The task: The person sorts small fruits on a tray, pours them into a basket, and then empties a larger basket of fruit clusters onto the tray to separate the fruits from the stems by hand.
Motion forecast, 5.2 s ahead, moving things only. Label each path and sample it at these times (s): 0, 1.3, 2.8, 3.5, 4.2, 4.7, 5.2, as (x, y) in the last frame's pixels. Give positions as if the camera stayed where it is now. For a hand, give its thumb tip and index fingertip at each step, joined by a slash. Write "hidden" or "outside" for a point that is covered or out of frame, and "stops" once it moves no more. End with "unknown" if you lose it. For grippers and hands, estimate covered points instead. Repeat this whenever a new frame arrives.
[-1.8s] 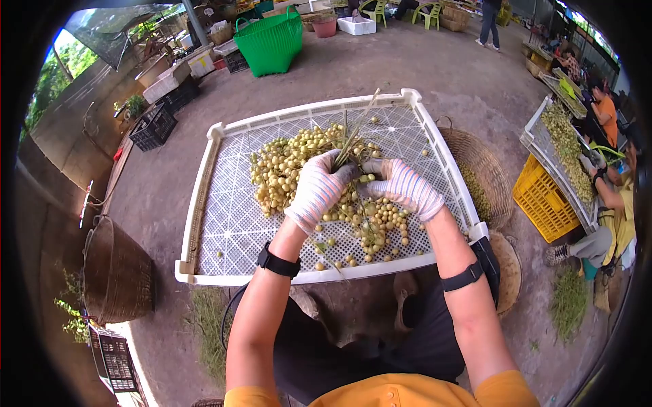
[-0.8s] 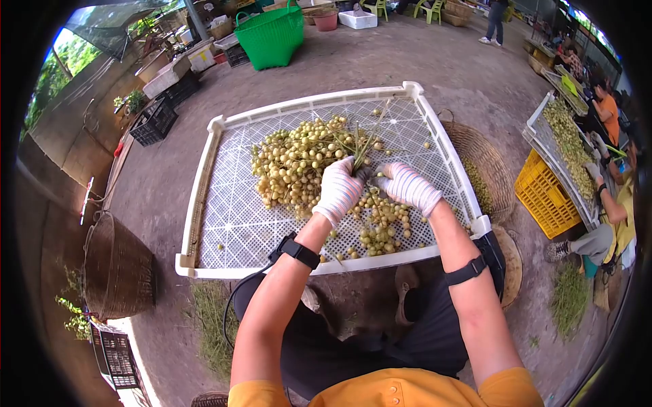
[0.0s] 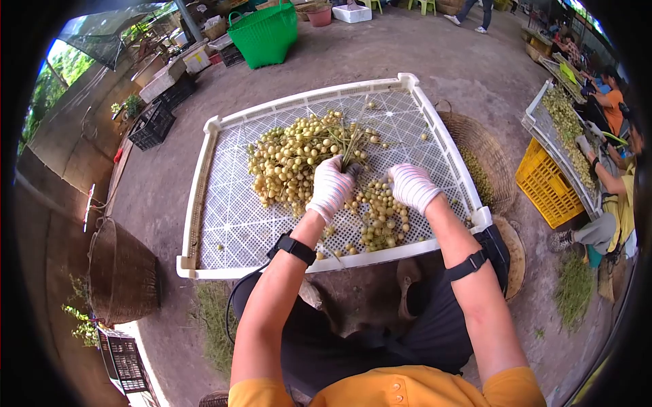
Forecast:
bundle of green fruit stems: (347, 158) (349, 160) (330, 147) (349, 165) (344, 163) (332, 158) (319, 155)
left hand: (358, 168)/(355, 166) (365, 172)/(363, 167) (349, 153)/(350, 155) (362, 177)/(364, 172) (363, 175)/(365, 168) (353, 169)/(355, 167) (341, 160)/(342, 157)
right hand: (392, 183)/(390, 178) (369, 201)/(368, 196) (383, 190)/(392, 187) (360, 198)/(362, 191) (360, 198)/(350, 178) (367, 202)/(359, 179) (382, 199)/(386, 193)

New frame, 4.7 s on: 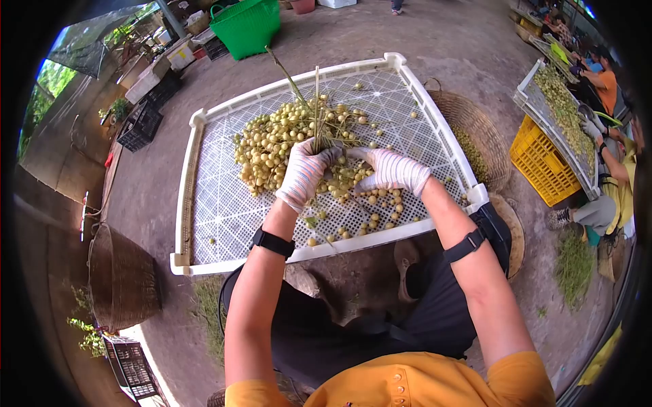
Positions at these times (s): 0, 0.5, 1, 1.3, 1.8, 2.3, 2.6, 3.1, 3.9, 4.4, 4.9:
bundle of green fruit stems: (318, 140) (304, 138) (320, 144) (317, 138) (318, 142) (315, 144) (311, 144) (304, 144) (273, 130) (332, 143) (302, 131)
left hand: (340, 150)/(342, 148) (327, 142)/(328, 138) (341, 149)/(342, 147) (341, 142)/(341, 138) (340, 144)/(340, 138) (339, 145)/(338, 140) (335, 144)/(335, 139) (326, 143)/(327, 138) (297, 130)/(299, 126) (327, 162)/(328, 144) (318, 152)/(320, 140)
right hand: (357, 184)/(348, 160) (373, 180)/(376, 174) (349, 166)/(353, 163) (350, 194)/(350, 173) (347, 174)/(350, 169) (359, 173)/(367, 169) (362, 172)/(369, 168) (364, 172)/(372, 173) (354, 192)/(371, 186) (355, 149)/(362, 149) (336, 142)/(338, 136)

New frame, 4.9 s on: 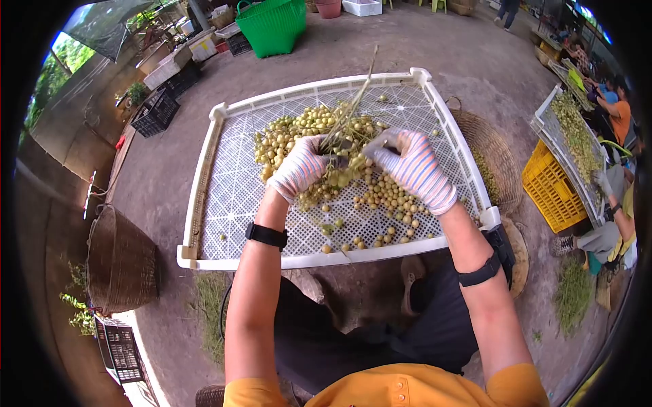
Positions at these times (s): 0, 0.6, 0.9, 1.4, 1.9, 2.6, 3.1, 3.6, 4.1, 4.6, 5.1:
bundle of green fruit stems: (331, 138) (331, 120) (273, 60) (329, 83) (256, 69) (238, 87) (321, 143) (310, 153) (287, 156) (295, 146) (325, 145)
yellow fruit cluster on a stem: hidden (350, 200) (350, 200) (350, 200) (350, 200) (350, 200) (350, 200) (350, 200) (349, 203) (364, 182) (345, 183)
left hand: (345, 161)/(347, 149) (326, 123)/(328, 119) (288, 70)/(292, 67) (339, 99)/(339, 95) (282, 70)/(284, 67) (279, 78)/(286, 83) (344, 145)/(347, 145) (328, 146)/(333, 150) (298, 166)/(301, 161) (314, 154)/(316, 142) (351, 158)/(349, 155)
right hand: (368, 154)/(369, 148) (376, 211)/(375, 208) (371, 198)/(373, 197) (338, 153)/(351, 111) (370, 165)/(371, 144) (356, 174)/(346, 175) (353, 169)/(347, 166) (382, 179)/(385, 178) (356, 217)/(344, 213) (357, 147)/(362, 147) (351, 164)/(357, 141)

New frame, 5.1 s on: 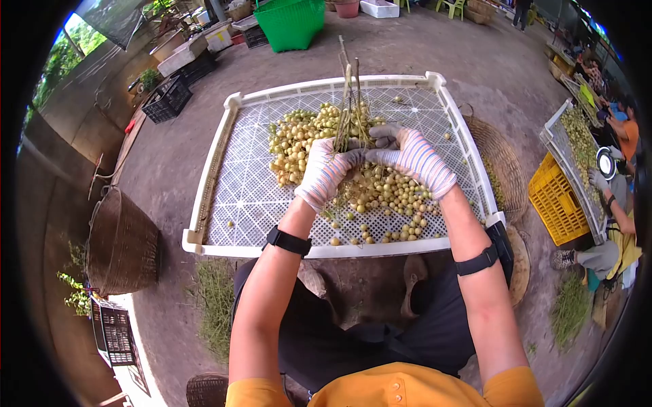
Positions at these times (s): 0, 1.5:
bundle of green fruit stems: (343, 137) (367, 161)
left hand: (368, 152)/(366, 149) (373, 187)/(378, 174)
right hand: (368, 158)/(374, 136) (370, 201)/(367, 185)

